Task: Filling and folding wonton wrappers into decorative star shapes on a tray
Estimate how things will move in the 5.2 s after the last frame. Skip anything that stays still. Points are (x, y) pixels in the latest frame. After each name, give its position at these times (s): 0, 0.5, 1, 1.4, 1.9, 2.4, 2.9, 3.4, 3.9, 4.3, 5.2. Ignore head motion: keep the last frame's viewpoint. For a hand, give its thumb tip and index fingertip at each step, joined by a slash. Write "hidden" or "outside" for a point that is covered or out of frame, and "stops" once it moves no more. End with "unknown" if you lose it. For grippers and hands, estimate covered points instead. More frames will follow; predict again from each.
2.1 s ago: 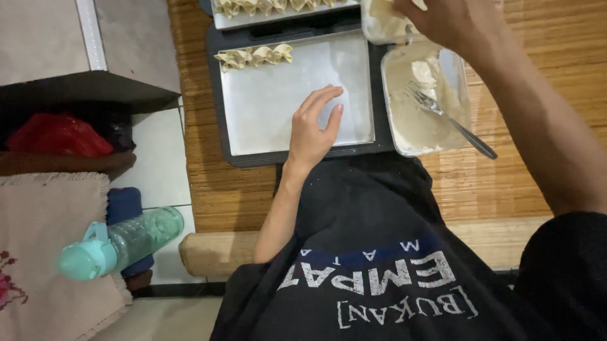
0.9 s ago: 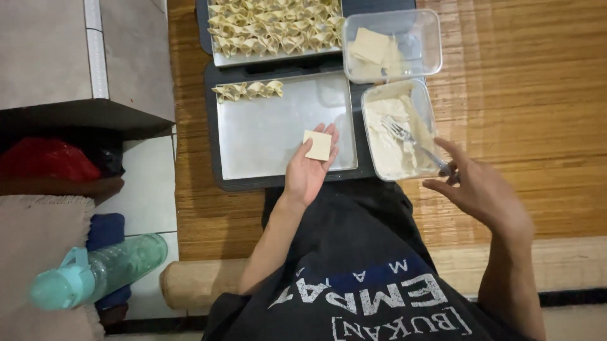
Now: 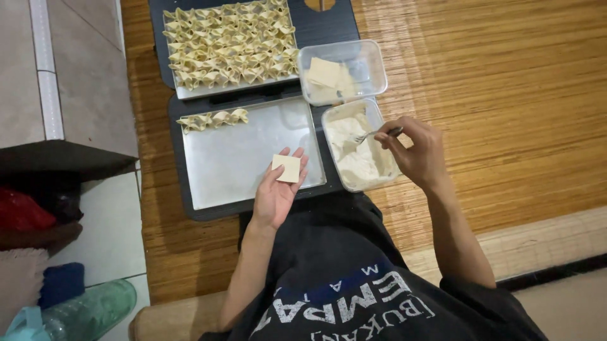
metal fork: (377, 134) (389, 109) (437, 79) (380, 102) (360, 114) (368, 108) (415, 91) (386, 123) (388, 116) (382, 115) (423, 97)
square wonton wrapper: (285, 169) (287, 164) (291, 154) (295, 132) (292, 131) (295, 130) (283, 131) (284, 146) (288, 148) (288, 146) (289, 143)
left hand: (281, 167)/(286, 148) (278, 164)/(289, 145) (274, 152)/(292, 131) (279, 134)/(296, 105) (277, 134)/(293, 102) (280, 134)/(297, 106) (268, 135)/(281, 107) (269, 147)/(283, 125) (274, 149)/(287, 127) (275, 147)/(284, 124) (273, 144)/(288, 120)
right hand: (376, 131)/(378, 134) (398, 97)/(400, 100) (516, 54)/(495, 63) (439, 90)/(428, 84) (404, 99)/(396, 100) (407, 90)/(400, 92) (474, 82)/(463, 78) (399, 112)/(397, 112) (414, 102)/(407, 103) (411, 105)/(404, 105) (459, 92)/(451, 92)

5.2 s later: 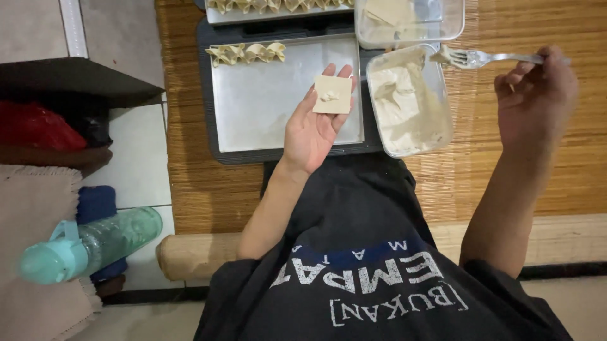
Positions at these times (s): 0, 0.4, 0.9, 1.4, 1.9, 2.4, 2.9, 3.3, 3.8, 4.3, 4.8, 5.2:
metal fork: (503, 57) (448, 77) (433, 80) (449, 82) (468, 76) (478, 71) (471, 73) (476, 71) (464, 79) (447, 84) (468, 80) (475, 76)
square wonton wrapper: (332, 95) (352, 91) (354, 91) (352, 91) (351, 90) stops
left hand: (315, 93)/(334, 67) (332, 90)/(357, 60) (338, 96)/(355, 61) (335, 93)/(353, 64) (335, 94)/(353, 67) (338, 93)/(351, 64) (341, 94)/(352, 64) (341, 94)/(352, 61) (332, 89)/(340, 59) (337, 91)/(332, 82) (340, 92)/(329, 55) (336, 90)/(324, 52)
right hand: (554, 54)/(543, 53) (508, 61)/(494, 61) (489, 68)/(474, 68) (504, 69)/(496, 67) (533, 70)/(523, 64) (545, 69)/(534, 64) (542, 70)/(532, 60) (553, 68)/(540, 60) (526, 72)/(516, 66) (503, 76)/(496, 72) (531, 75)/(523, 69) (548, 77)/(539, 67)

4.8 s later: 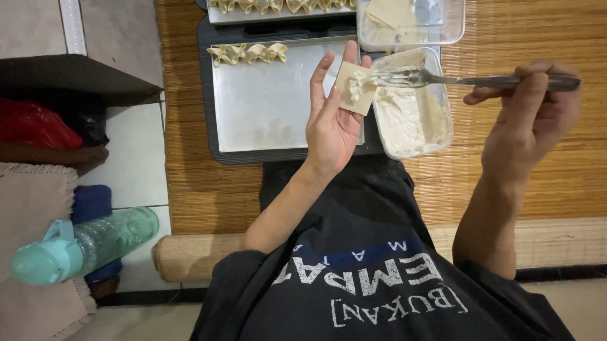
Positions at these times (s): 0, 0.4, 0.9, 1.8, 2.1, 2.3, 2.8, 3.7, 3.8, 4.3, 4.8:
metal fork: (471, 81) (479, 78) (436, 90) (479, 75) (495, 72) (500, 71) (497, 82) (518, 72) (523, 71) (462, 85) (491, 78)
square wonton wrapper: (356, 88) (353, 86) (355, 85) (359, 84) (374, 81) (381, 80) (370, 75) stops
left hand: (343, 92)/(332, 55) (338, 90)/(327, 51) (341, 89)/(329, 50) (347, 94)/(336, 52) (359, 99)/(356, 60) (362, 97)/(358, 73) (350, 91)/(346, 71) (343, 86)/(338, 67) (344, 87)/(339, 66) (349, 89)/(345, 68) (347, 88)/(344, 67)
right hand: (535, 78)/(527, 71) (552, 80)/(543, 70) (491, 85)/(485, 79) (546, 71)/(538, 63) (566, 72)/(558, 62) (571, 74)/(560, 63) (565, 81)/(558, 73) (606, 82)/(589, 63) outside/(593, 62) (518, 76)/(515, 73) (565, 70)/(557, 65)

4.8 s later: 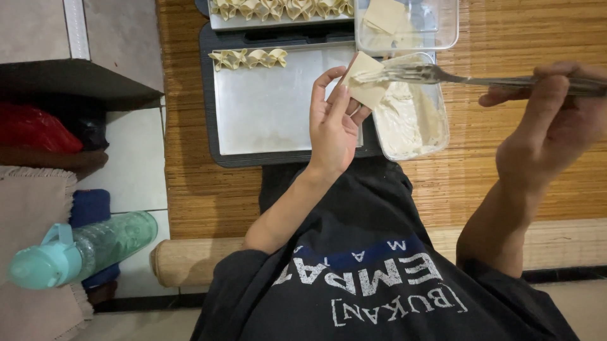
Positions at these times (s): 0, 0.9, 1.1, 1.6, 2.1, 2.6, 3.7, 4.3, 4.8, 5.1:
metal fork: (486, 81) (480, 92) (485, 100) (438, 98) (435, 98) (473, 91) (431, 114) (427, 136) stops
square wonton wrapper: (367, 81) (386, 95) (380, 93) (372, 81) (364, 77) (359, 75) (339, 82) (339, 87) (339, 89) (351, 98)
left hand: (345, 92)/(342, 72) (363, 90)/(374, 83) (359, 87)/(366, 79) (349, 80)/(349, 74) (344, 78)/(342, 72) (339, 79)/(337, 71) (305, 85)/(311, 70) (313, 106)/(307, 62) (322, 123)/(299, 62) (358, 122)/(314, 69)
right hand: (557, 74)/(550, 69) (557, 91)/(550, 97) (537, 110)/(541, 106) (474, 118)/(481, 104) (477, 113)/(472, 102) (516, 102)/(506, 96) (470, 116)/(465, 109) (375, 128)/(373, 106) (355, 113)/(358, 103) (370, 106)/(378, 99)

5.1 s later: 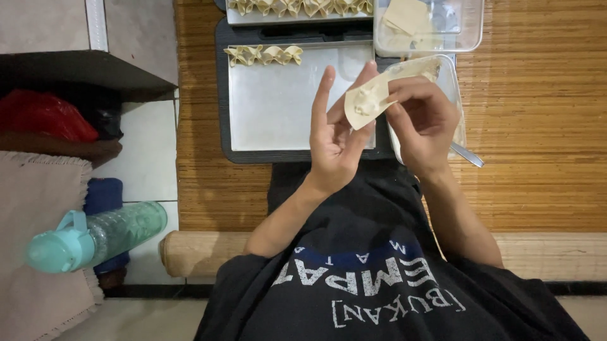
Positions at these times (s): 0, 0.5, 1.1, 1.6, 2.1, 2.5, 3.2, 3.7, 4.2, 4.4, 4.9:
square wonton wrapper: (367, 100) (377, 123) (373, 122) (365, 119) (361, 114) (358, 117) (357, 124) (354, 125) (351, 122) (352, 122) (357, 123)
left hand: (373, 124)/(332, 70) (381, 133)/(364, 95) (377, 134)/(360, 110) (373, 129)/(357, 105) (366, 122)/(350, 97) (362, 125)/(342, 97) (360, 128)/(337, 101) (358, 129)/(336, 103) (354, 128)/(332, 100) (351, 128)/(329, 102) (357, 129)/(327, 98)
right hand: (386, 109)/(394, 102) (374, 131)/(396, 128) (374, 128)/(397, 120) (369, 122)/(385, 115) (368, 119)/(384, 110) (383, 119)/(373, 120) (371, 128)/(378, 120) (365, 130)/(371, 117) (360, 132)/(367, 112) (365, 130)/(371, 108) (366, 128)/(374, 121)

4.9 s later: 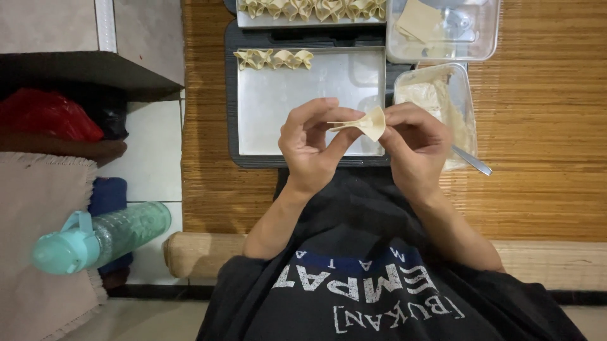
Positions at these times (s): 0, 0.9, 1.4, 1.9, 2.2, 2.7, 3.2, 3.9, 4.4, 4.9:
square wonton wrapper: (365, 124) (376, 130) (384, 137) (382, 135) (381, 136) (378, 133) (381, 127) (361, 118) (355, 114) (361, 115)
left hand: (365, 131)/(336, 99) (376, 133)/(368, 121) (383, 135)/(380, 128) (377, 131)/(380, 124) (377, 131)/(379, 124) (374, 127)/(377, 121) (386, 142)/(376, 118) (362, 122)/(357, 110) (356, 120)/(351, 108) (359, 121)/(352, 111)
right hand: (374, 129)/(382, 123) (377, 134)/(381, 128) (377, 143)/(388, 127) (370, 146)/(385, 123) (369, 146)/(383, 127) (368, 144)/(381, 126) (384, 128)/(385, 118) (381, 122)/(387, 108) (374, 128)/(381, 128) (386, 117)/(386, 132)

